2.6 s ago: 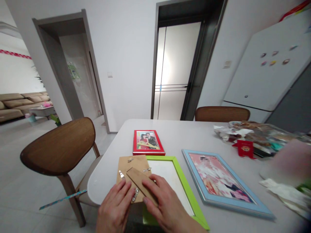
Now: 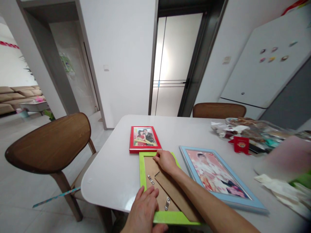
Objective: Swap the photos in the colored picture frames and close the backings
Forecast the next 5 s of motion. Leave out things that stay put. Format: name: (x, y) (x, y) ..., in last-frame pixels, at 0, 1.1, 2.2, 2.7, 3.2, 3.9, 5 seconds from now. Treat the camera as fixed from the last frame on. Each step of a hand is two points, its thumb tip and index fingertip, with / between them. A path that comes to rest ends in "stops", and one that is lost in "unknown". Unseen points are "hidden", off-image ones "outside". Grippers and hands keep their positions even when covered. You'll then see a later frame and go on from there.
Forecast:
green picture frame: (163, 186) (164, 186) (189, 177) (219, 168) (219, 170) (218, 174) (218, 174)
red picture frame: (145, 137) (145, 137) (145, 137) (145, 137) (145, 137) (150, 160) (159, 194)
photo of a couple: (145, 137) (145, 137) (145, 137) (145, 137) (145, 137) (151, 159) hidden
right hand: (155, 157)/(157, 158) (156, 186)/(152, 188) (191, 186)/(180, 175) (238, 168)/(234, 161) (189, 159)/(185, 150) (152, 181)/(149, 171) (176, 188)/(168, 176)

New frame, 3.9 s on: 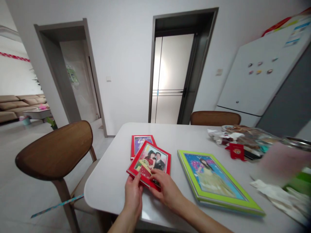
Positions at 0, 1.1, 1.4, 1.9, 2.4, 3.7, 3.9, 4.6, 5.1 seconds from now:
red picture frame: (151, 165) (159, 198) (159, 198) (158, 197) (158, 198) (164, 202) (164, 202) (161, 194) (159, 191)
brown backing board of red frame: hidden (160, 195) (158, 194) (157, 195) (156, 195) (153, 183) (136, 181) (110, 189) (110, 189)
photo of a couple: (151, 164) hidden hidden hidden hidden (159, 219) (159, 219) (161, 192) (137, 178)
left hand: (140, 171)/(140, 167) (139, 196)/(138, 179) (138, 196)/(139, 181) (137, 197)/(139, 181) (139, 198)/(140, 181) (139, 182)/(141, 180) (122, 179)/(124, 180) (124, 191)/(120, 175) (134, 192)/(132, 172)
right hand: (152, 185)/(149, 176) (175, 192)/(168, 181) (171, 185)/(166, 183) (142, 185)/(142, 188) (152, 172)/(150, 170) (161, 190)/(155, 177) (169, 183)/(165, 171) (175, 181)/(176, 164) (175, 181)/(172, 165)

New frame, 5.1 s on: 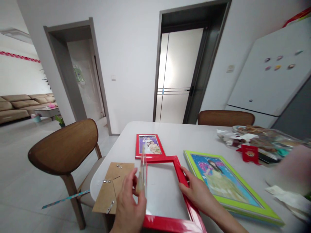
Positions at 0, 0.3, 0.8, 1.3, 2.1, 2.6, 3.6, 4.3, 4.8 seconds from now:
brown backing board of red frame: (116, 187) (116, 187) (116, 187) (116, 187) (116, 187) (119, 186) (167, 188) (163, 186) (162, 187)
photo of a couple: (142, 177) (137, 187) (139, 189) (139, 166) (168, 188) (167, 191) hidden hidden hidden
left hand: (139, 191)/(137, 171) (120, 200)/(120, 184) (126, 212)/(128, 191) (136, 184)/(137, 170) (158, 216)/(162, 193) (119, 219)/(126, 190) (170, 219)/(172, 202) outside/(157, 215) (160, 232)/(157, 216)
right hand: (181, 182)/(178, 165) (182, 186)/(176, 177) (169, 185)/(166, 171) (155, 168)/(155, 159) (174, 176)/(168, 167) (167, 179)/(166, 170) (185, 210)/(176, 193) (175, 181)/(172, 183) (177, 185)/(174, 190)

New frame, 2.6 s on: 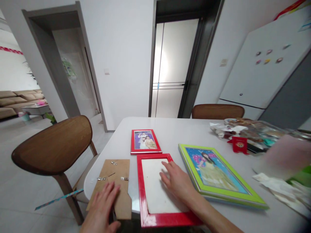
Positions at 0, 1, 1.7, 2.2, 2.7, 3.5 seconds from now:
brown backing board of red frame: (112, 184) (162, 185) (157, 182) (156, 183) (154, 184) (156, 182)
left hand: (115, 216)/(121, 187) (165, 212)/(167, 195) (155, 227)/(152, 209) (155, 226)/(153, 210) (155, 225)/(152, 211) (156, 227)/(152, 210)
right hand: (162, 173)/(161, 165) (179, 202)/(170, 186) (170, 174)/(167, 176) (172, 178)/(169, 183) (164, 211)/(156, 206) (142, 175)/(142, 178)

